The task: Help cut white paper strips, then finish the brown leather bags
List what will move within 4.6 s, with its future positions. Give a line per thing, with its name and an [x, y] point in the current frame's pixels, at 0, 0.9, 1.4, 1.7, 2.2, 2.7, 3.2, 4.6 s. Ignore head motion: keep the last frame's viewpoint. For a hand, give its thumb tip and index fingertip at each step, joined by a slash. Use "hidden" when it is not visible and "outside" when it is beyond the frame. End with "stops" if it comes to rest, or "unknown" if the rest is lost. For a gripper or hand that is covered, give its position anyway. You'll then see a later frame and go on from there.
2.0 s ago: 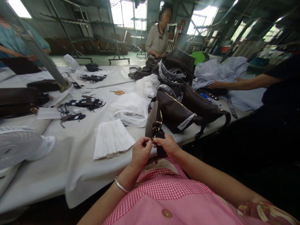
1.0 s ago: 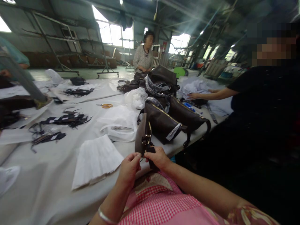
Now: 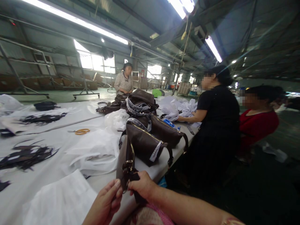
small brown leather pouch: [126, 161] [122, 166] [121, 166] [121, 166] [121, 160] [125, 162] [125, 162] hidden
left hand: [122, 183]/[121, 191] [121, 196]/[123, 195] [126, 209]/[130, 197] [124, 195]/[130, 187] [118, 188]/[121, 178] [111, 207]/[111, 200] [128, 182]/[120, 170] outside
right hand: [126, 186]/[128, 187] [130, 180]/[135, 190] [124, 179]/[131, 191] [126, 196]/[128, 205] [124, 201]/[123, 203] [142, 166]/[140, 160] [128, 162]/[129, 161] [133, 183]/[133, 186]

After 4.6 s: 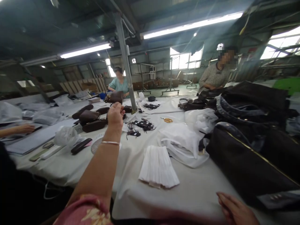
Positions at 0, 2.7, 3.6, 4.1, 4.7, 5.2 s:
large white wrapping bag: [183, 144] [183, 144] [183, 144] [180, 139] [177, 132] [174, 139]
left hand: [120, 105]/[121, 104] [147, 127]/[143, 127] [168, 150]/[165, 149] unknown
right hand: [221, 196]/[217, 197] [214, 200]/[208, 191] [218, 201]/[210, 191] unknown

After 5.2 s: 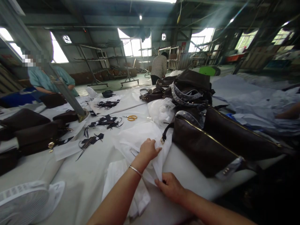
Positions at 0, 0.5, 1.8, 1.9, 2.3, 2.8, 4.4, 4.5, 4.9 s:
large white wrapping bag: [141, 147] [143, 147] [146, 138] [147, 137] [137, 139] stops
left hand: [158, 147]/[155, 143] [146, 167]/[145, 169] unknown
right hand: [156, 181]/[160, 189] [162, 177]/[165, 185] [179, 196]/[179, 203] [198, 206]/[192, 205] [288, 195]/[290, 180] [262, 203]/[247, 201] [200, 211]/[188, 209] [200, 208]/[189, 206] outside

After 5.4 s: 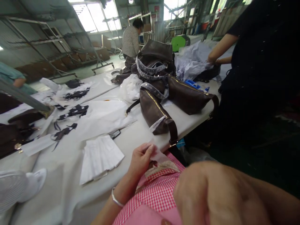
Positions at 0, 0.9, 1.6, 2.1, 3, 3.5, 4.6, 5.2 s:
small translucent white paper strip: [158, 155] [183, 155] [185, 152] [185, 150] [185, 150] [185, 152] [186, 158] [186, 158]
left hand: [154, 146]/[156, 151] [177, 142]/[174, 141] [179, 149]/[180, 147] [180, 148]/[178, 150] [184, 141]/[182, 139] [185, 145]/[183, 144] [182, 144]/[180, 145] [178, 149]/[179, 148]

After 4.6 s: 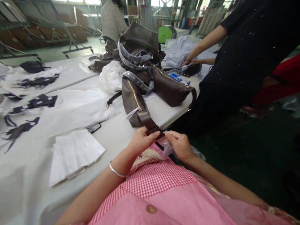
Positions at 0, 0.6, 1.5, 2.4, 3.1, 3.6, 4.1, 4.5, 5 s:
brown leather bag with gold zipper: [135, 104] [135, 105] [136, 105] [135, 105] [135, 104] [134, 105] [132, 105] [130, 105] [128, 107]
small translucent white paper strip: [166, 146] [165, 146] [165, 147] [164, 146] [163, 147] [163, 148] [158, 149] [156, 151] [152, 153]
left hand: [162, 133]/[161, 134] [159, 138]/[159, 137] [157, 135]/[157, 133] [156, 135]/[157, 133] [158, 138]/[159, 136] [157, 138]/[158, 138] [152, 147]/[152, 142] [148, 148]/[150, 146] [142, 148]/[145, 148]
right hand: [166, 134]/[162, 135] [165, 139]/[162, 137] [165, 139]/[162, 138] [165, 139]/[161, 138] [162, 138]/[159, 138] [161, 137]/[158, 136] [157, 137]/[155, 138] [155, 139]/[153, 139] [152, 141]/[150, 145]

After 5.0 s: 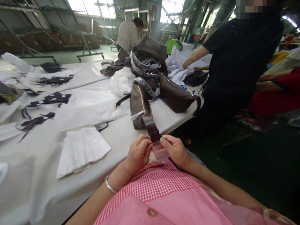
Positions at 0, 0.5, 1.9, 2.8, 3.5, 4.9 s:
brown leather bag with gold zipper: [141, 108] [142, 107] [146, 107] [148, 105] [149, 104] [142, 106]
small translucent white paper strip: [159, 151] [157, 151] [153, 146] [152, 150] [158, 153] [156, 151]
left hand: [151, 146]/[153, 146] [149, 141]/[152, 142] [150, 136]/[151, 137] [151, 127]/[151, 132] [149, 129]/[149, 132] [155, 134]/[153, 136]
right hand: [160, 140]/[158, 144] [161, 138]/[159, 134] [156, 138]/[154, 134] [159, 139]/[157, 137] [160, 140]/[156, 137] [160, 140]/[155, 140]

